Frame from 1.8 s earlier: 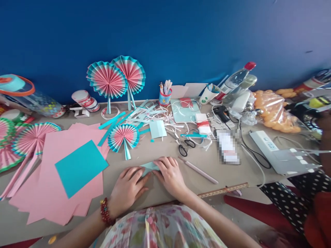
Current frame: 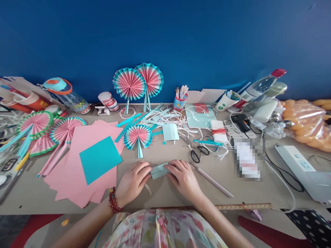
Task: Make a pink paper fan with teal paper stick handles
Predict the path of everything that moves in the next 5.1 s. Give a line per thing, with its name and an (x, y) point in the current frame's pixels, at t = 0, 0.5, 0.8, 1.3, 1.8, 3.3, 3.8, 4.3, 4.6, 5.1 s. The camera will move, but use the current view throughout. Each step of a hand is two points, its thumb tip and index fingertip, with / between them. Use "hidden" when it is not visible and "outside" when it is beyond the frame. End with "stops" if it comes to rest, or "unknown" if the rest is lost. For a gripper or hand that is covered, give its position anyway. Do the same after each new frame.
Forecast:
left hand: (148, 174)/(154, 170) (156, 173)/(157, 170) (158, 170)/(161, 168) (153, 163)/(155, 167) (161, 185)/(158, 184) (156, 175)/(154, 179) stops
right hand: (170, 172)/(165, 168) (171, 175)/(168, 177) (172, 178)/(168, 180) (172, 179)/(168, 181) (171, 179)/(169, 180) (171, 174)/(172, 175) stops

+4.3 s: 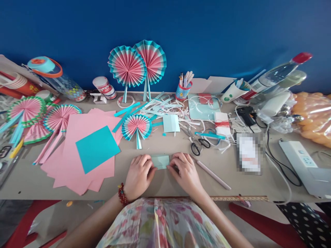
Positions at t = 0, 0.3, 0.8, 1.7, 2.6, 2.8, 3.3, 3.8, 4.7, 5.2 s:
left hand: (154, 167)/(152, 169) (154, 166)/(152, 169) (154, 166)/(152, 168) (150, 171)/(162, 170) (149, 173)/(153, 171) (151, 170)/(154, 168) (150, 169)/(153, 170) (152, 165)/(152, 168) (150, 162)/(150, 164) (150, 161)/(149, 163)
right hand: (170, 165)/(172, 168) (170, 165)/(171, 168) (170, 164)/(171, 167) (171, 173)/(165, 168) (169, 167)/(167, 167) (169, 167)/(167, 167) (169, 167)/(166, 167) (169, 165)/(167, 167) (169, 161)/(169, 164) (168, 160)/(169, 162)

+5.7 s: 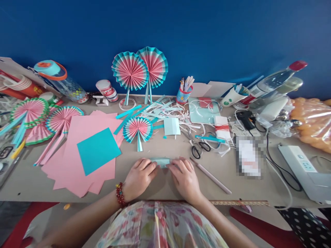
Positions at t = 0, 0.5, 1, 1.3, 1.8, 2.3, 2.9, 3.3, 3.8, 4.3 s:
light teal folded paper: (161, 163) (159, 162) (161, 163) (160, 161) (160, 159) (160, 159) (159, 159) (159, 158) (161, 157) (160, 155)
left hand: (156, 172)/(161, 168) (146, 174)/(156, 168) (152, 172)/(154, 169) (153, 165)/(154, 167) (152, 160)/(150, 163) (152, 160)/(150, 162) (154, 167)/(160, 164) (148, 169)/(155, 164) (152, 161)/(154, 163) (151, 156)/(154, 158)
right hand: (172, 168)/(166, 166) (172, 175)/(166, 166) (169, 166)/(166, 167) (170, 165)/(167, 165) (168, 159)/(169, 162) (168, 159)/(170, 161) (168, 164)/(162, 160) (173, 166)/(167, 162) (170, 160)/(168, 160) (167, 154)/(170, 156)

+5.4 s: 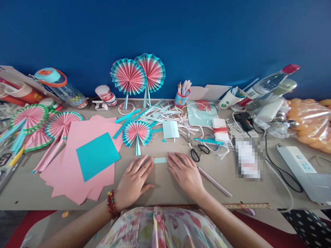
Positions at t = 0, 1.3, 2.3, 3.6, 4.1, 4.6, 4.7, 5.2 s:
light teal folded paper: (160, 160) (163, 156) (160, 151) (159, 148) (159, 149) (158, 148) (158, 148) (160, 152)
black-handled scissors: (195, 149) (195, 149) (203, 151) (173, 175) stops
left hand: (154, 183)/(156, 163) (167, 161)/(164, 167) (166, 157)/(164, 162) (164, 156)/(165, 158) (165, 156)/(165, 159) (164, 156)/(165, 158) (163, 156)/(164, 158) (166, 161)/(168, 163)
right hand: (171, 166)/(166, 158) (166, 166)/(170, 167) (206, 153)/(207, 153) (174, 189)/(173, 182) (171, 185)/(173, 183) (170, 181)/(173, 184) stops

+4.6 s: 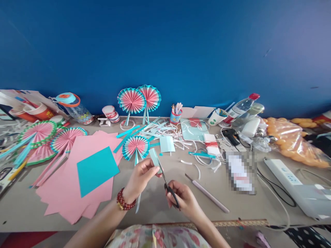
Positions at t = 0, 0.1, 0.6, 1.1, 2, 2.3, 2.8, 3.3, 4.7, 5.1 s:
light teal folded paper: (155, 159) (155, 159) (157, 163) (157, 163) (161, 167) (159, 168) (158, 171) (160, 173) (155, 177) (156, 176)
black-handled scissors: (168, 186) (168, 186) (168, 185) (168, 185) (169, 181) (186, 167) stops
left hand: (160, 166)/(161, 168) (160, 166)/(161, 169) (162, 170)/(164, 173) (162, 170)/(164, 173) (166, 174)/(167, 177) (161, 170)/(164, 177) (158, 174)/(161, 181) (161, 177)/(165, 181) (154, 176)/(154, 172) (156, 175)/(155, 173)
right hand: (166, 191)/(169, 197) (166, 191)/(169, 197) (165, 191)/(169, 196) (165, 190)/(171, 196) (167, 185)/(172, 193) (187, 172)/(191, 171) (192, 174)/(195, 172) (166, 177)/(162, 174) (161, 178)/(159, 176) (162, 178)/(163, 182)

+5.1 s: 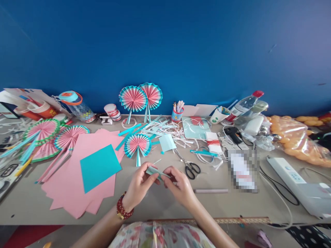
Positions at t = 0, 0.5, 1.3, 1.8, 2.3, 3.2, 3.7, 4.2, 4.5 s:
light teal folded paper: (157, 173) (160, 172) (165, 170) (164, 171) (162, 178) (157, 179) stops
left hand: (158, 172)/(157, 170) (157, 173)/(158, 169) (155, 177)/(160, 165) (153, 179)/(160, 179) (152, 183)/(157, 183) (151, 184)/(152, 188) stops
right hand: (163, 176)/(164, 179) (165, 173)/(165, 175) (169, 168)/(170, 172) (170, 169)/(171, 172) (172, 176)/(169, 171) (164, 186)/(163, 189) stops

